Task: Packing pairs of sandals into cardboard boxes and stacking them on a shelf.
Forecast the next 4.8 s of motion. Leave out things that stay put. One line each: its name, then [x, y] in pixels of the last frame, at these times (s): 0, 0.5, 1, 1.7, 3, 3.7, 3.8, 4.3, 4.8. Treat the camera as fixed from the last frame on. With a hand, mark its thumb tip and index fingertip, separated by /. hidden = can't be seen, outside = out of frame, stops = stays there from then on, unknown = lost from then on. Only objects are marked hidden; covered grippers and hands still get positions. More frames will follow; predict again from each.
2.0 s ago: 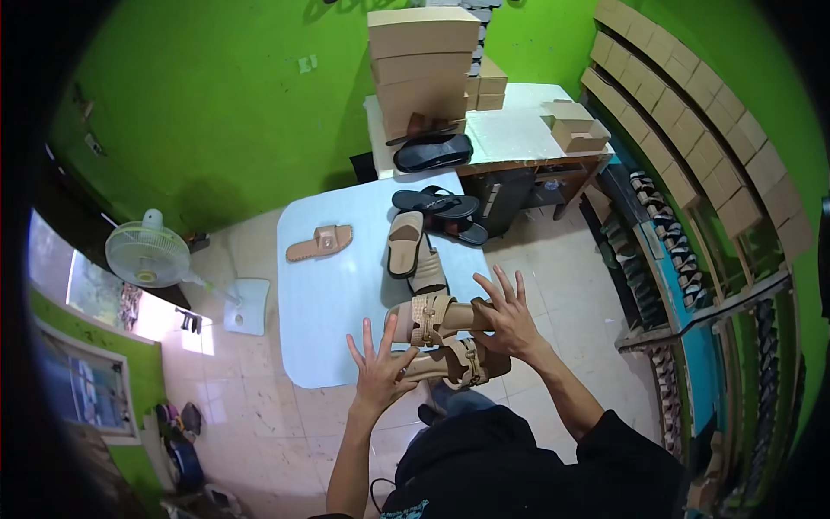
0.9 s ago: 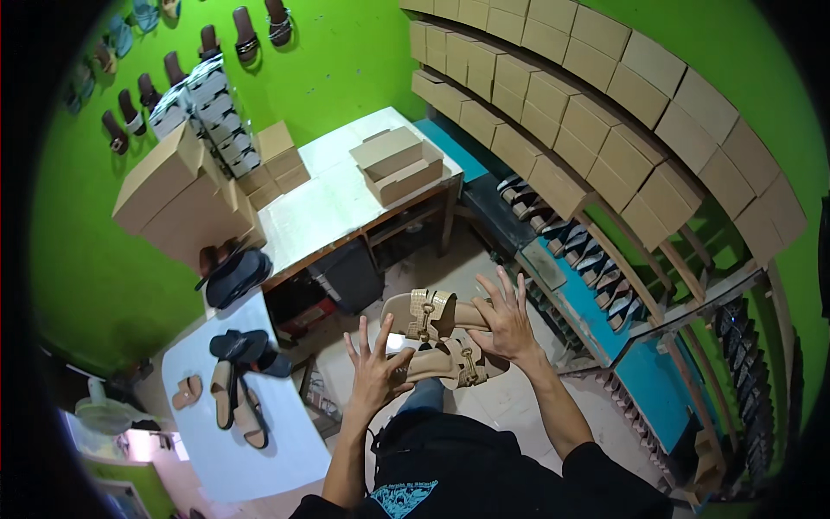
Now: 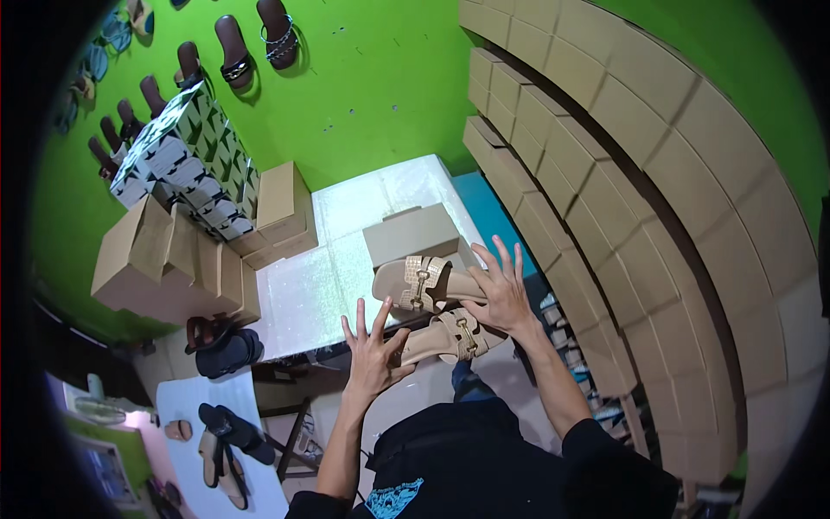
beige sandal with gold horsebit: [429, 284] [422, 212] [423, 210] [423, 207] [412, 228] [414, 268] [416, 273] [419, 277] [424, 268]
beige sandal with gold horsebit: [449, 337] [446, 262] [433, 260] [429, 264] [414, 234] stops
brown cardboard shoebox: [418, 244] [418, 244] [418, 244] [418, 244] [418, 244] [418, 244] [418, 244] [418, 244] [420, 260]
left hand: [409, 370]/[407, 337] [415, 307]/[409, 282] [414, 290]/[409, 282] [404, 287]/[398, 283] [388, 230]/[386, 226] [396, 293]/[393, 284] [396, 299]/[396, 291] [398, 297]/[400, 290] [387, 296]/[375, 281]
right hand: [469, 302]/[472, 274] [455, 222]/[456, 198] unknown

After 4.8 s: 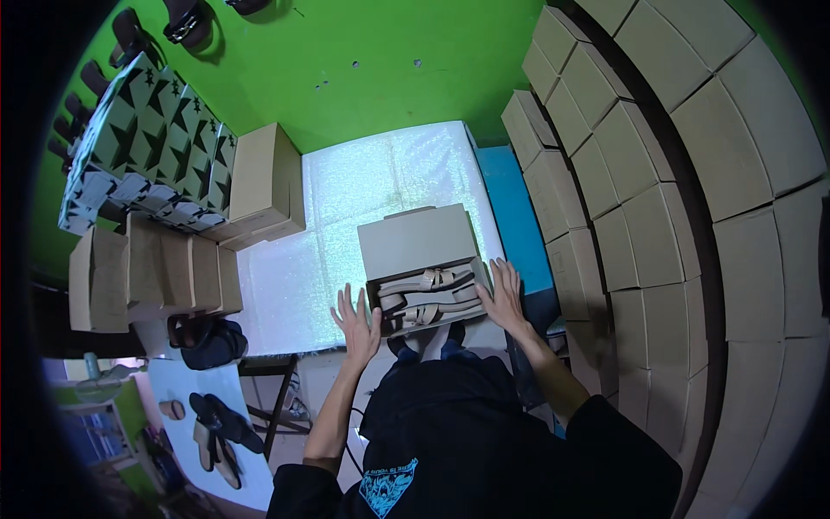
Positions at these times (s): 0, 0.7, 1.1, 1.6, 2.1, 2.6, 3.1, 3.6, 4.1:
brown cardboard shoebox: [424, 276] [425, 274] [419, 267] [413, 266] [417, 293] [430, 297] [426, 297] [410, 302] [413, 417]
left hand: [380, 311]/[368, 291] [393, 301]/[365, 282] [398, 300]/[367, 281] [399, 298]/[368, 280] [382, 310]/[350, 280] [424, 326]/[416, 296] [422, 332]/[421, 307] [402, 336]/[406, 310] [386, 384]/[395, 358]
right hand: [476, 287]/[491, 260] [459, 288]/[477, 258] [456, 283]/[474, 250] [421, 203]/[432, 212] [442, 298]/[445, 284] [443, 324]/[445, 313] [452, 327]/[450, 304] [442, 330]/[443, 309] [451, 381]/[453, 363]

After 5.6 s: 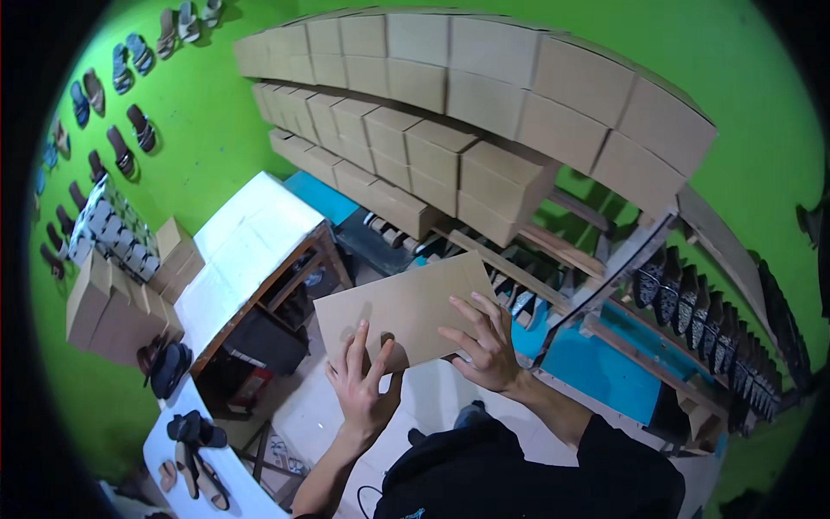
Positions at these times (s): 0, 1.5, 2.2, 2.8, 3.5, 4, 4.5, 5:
brown cardboard shoebox: [407, 315] [574, 232] [559, 231] [555, 235] [555, 235] [555, 235] [555, 235] hidden
left hand: [393, 374]/[391, 344] [557, 281]/[551, 248] [525, 297]/[526, 267] [529, 281]/[527, 249] [505, 312]/[487, 262] [381, 389]/[327, 363] [281, 361]/[241, 342] [220, 313]/[190, 292]
right hand: [456, 357]/[443, 331] [553, 288]/[560, 253] [549, 289]/[553, 260] [545, 275]/[549, 244] [528, 290]/[534, 255] [398, 354]/[392, 319] unknown

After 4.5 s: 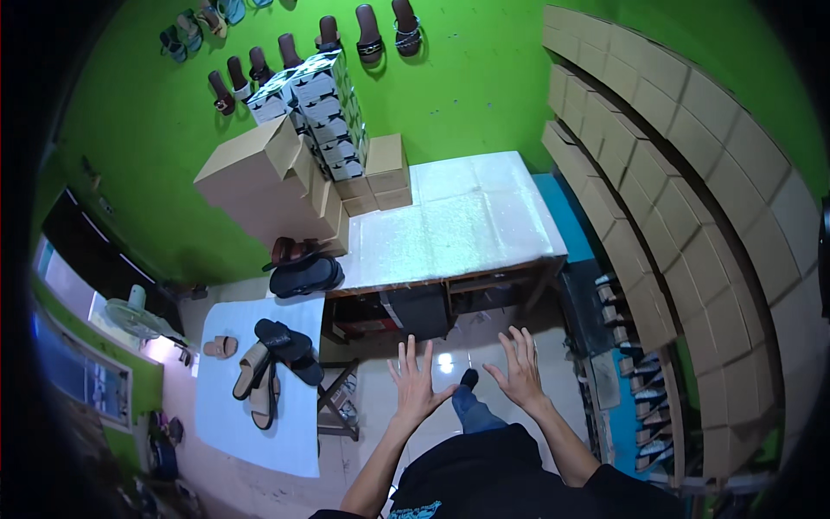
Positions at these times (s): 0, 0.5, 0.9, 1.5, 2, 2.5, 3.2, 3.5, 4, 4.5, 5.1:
brown cardboard shoebox: [386, 162] [386, 162] [386, 162] [386, 161] [392, 156] [431, 154] [445, 218] [450, 220] [459, 233] [454, 219] [456, 234]
left hand: [457, 387]/[429, 343] [414, 283]/[392, 240] [392, 228]/[383, 195] [388, 206]/[383, 175] [394, 181]/[388, 152] [414, 190]/[392, 144] [433, 236]/[433, 204] [440, 245]/[434, 212] [449, 253]/[436, 208] [449, 241]/[433, 206] [449, 237]/[432, 217]

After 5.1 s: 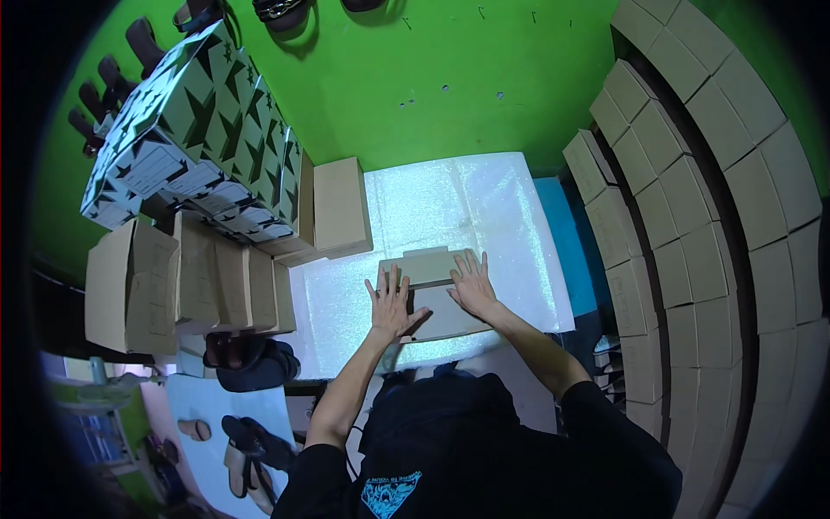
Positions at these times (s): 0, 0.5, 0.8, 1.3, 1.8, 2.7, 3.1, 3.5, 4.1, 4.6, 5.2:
brown cardboard shoebox: [437, 296] [433, 291] [431, 291] [430, 291] [442, 294] [485, 296] stops
left hand: [429, 310]/[404, 274] [382, 322]/[372, 283] [376, 322]/[365, 311] [399, 338]/[376, 324] [420, 354]/[386, 317] [455, 369]/[419, 331] [425, 421]/[395, 383] [416, 471]/[390, 438] outside/[394, 507] outside outside/[249, 517]
right hand: [451, 292]/[455, 271] [486, 300]/[486, 270] [491, 299]/[498, 288] [479, 322]/[496, 300] [481, 340]/[504, 297] [526, 335]/[547, 297] [476, 395]/[496, 363] [451, 456]/[468, 427] [426, 513]/[433, 494] outside unknown

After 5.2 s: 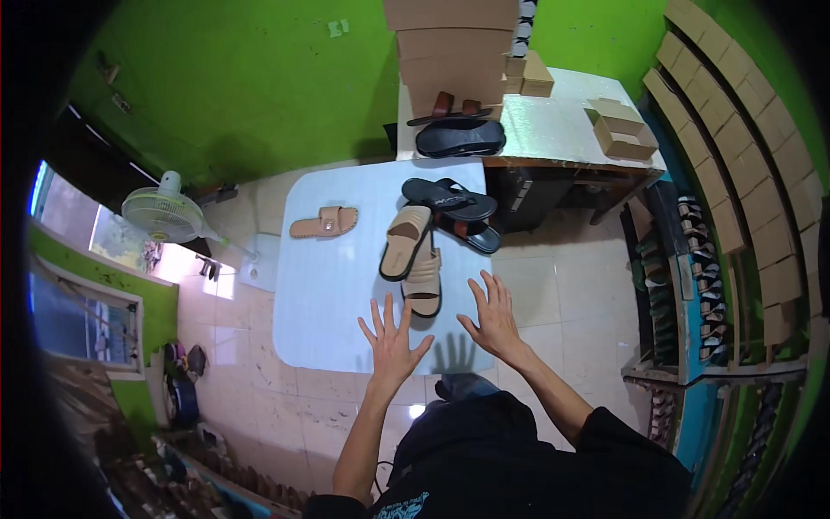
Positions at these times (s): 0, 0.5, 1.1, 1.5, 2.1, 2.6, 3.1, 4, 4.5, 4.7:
beige slide with black sole: [405, 241] [404, 236] [414, 245] [413, 248] [368, 282] [355, 306] stops
beige slide with black sole: [421, 276] [421, 276] [421, 276] [421, 276] [421, 267] [394, 303] [390, 313] stops
tan sandal with studded edge: [324, 224] [324, 224] [324, 224] [324, 224] [324, 224] [324, 224] [324, 224] [342, 234] [410, 277] [424, 296]
tan sandal with large gold buckle: hidden hidden hidden hidden [378, 203] [378, 203] [378, 203] [388, 226] [425, 236] [439, 264]
left hand: [431, 340]/[407, 301] [346, 283]/[331, 251] [393, 254]/[387, 224] [407, 232]/[410, 219] [364, 279]/[364, 266] [357, 309]/[355, 293] [336, 257]/[331, 240] [347, 248]/[343, 248] [414, 303]/[408, 294] [435, 316]/[430, 309]

